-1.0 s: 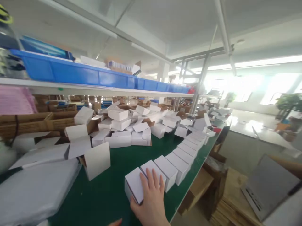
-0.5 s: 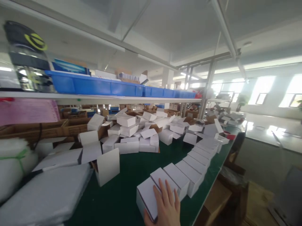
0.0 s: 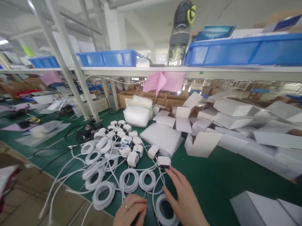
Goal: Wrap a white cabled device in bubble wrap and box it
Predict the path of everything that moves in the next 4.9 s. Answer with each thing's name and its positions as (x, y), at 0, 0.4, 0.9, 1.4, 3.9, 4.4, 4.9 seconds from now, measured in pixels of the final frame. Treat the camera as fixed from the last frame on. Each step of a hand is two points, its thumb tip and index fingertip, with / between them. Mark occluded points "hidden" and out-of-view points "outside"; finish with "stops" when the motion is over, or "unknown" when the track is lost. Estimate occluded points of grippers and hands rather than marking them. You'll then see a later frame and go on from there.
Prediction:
white device with coiled cable: (164, 163) (168, 169) (208, 164) (208, 164) hidden hidden (190, 179)
white device with coiled cable: (153, 151) (153, 151) (153, 151) (156, 159) hidden hidden (187, 173)
white device with coiled cable: (133, 159) (133, 159) (134, 157) (140, 174) hidden hidden hidden
right hand: (168, 183)/(167, 169) (170, 173)/(166, 163) (181, 165)/(180, 155) (157, 163)/(156, 152) unknown

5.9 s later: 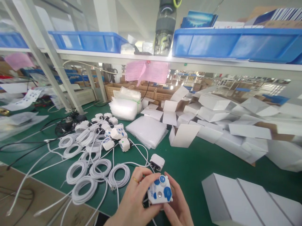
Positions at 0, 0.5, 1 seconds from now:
white device with coiled cable: (159, 190) (159, 193) (159, 203)
left hand: (155, 198)/(161, 177) (156, 208)/(160, 176) (147, 218)/(167, 188)
right hand: (166, 202)/(166, 177) (160, 206)/(165, 184) (170, 206)/(160, 184)

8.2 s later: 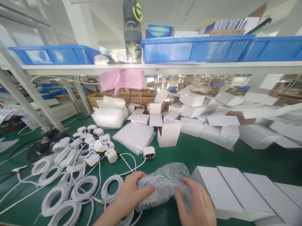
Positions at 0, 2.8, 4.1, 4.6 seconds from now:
bubble wrap bag: (164, 184) (157, 189) (146, 190) (154, 183)
white cardboard box with open flaps: (168, 135) (163, 178) (153, 185) (160, 181)
left hand: (152, 187)/(149, 181) (143, 194)/(151, 189) (136, 205)/(144, 211) (150, 202)/(154, 200)
right hand: (178, 190)/(180, 183) (172, 185)/(161, 184) unknown

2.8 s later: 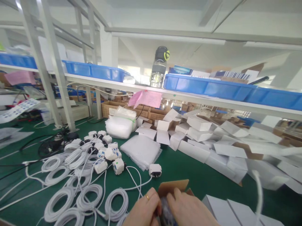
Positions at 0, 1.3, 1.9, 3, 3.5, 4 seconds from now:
white device with coiled cable: (166, 212) (166, 206) (167, 206) (158, 206) (162, 209) (164, 206)
bubble wrap bag: (166, 212) (162, 208) (163, 204) (157, 205) stops
white cardboard box with open flaps: (173, 200) (169, 203) (169, 202) (165, 197) (167, 202) (167, 202)
left hand: (149, 215)/(158, 211) (154, 221)/outside (158, 225)/(163, 224) outside/(163, 224) outside/(173, 216) (173, 225)/(177, 213)

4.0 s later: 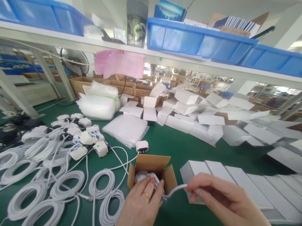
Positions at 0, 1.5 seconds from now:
white device with coiled cable: (147, 182) (159, 190)
bubble wrap bag: (142, 178) (162, 198)
left hand: (156, 194)/(161, 183) (157, 188)/(159, 195)
right hand: (189, 181)/(185, 189) (172, 174)/(166, 171)

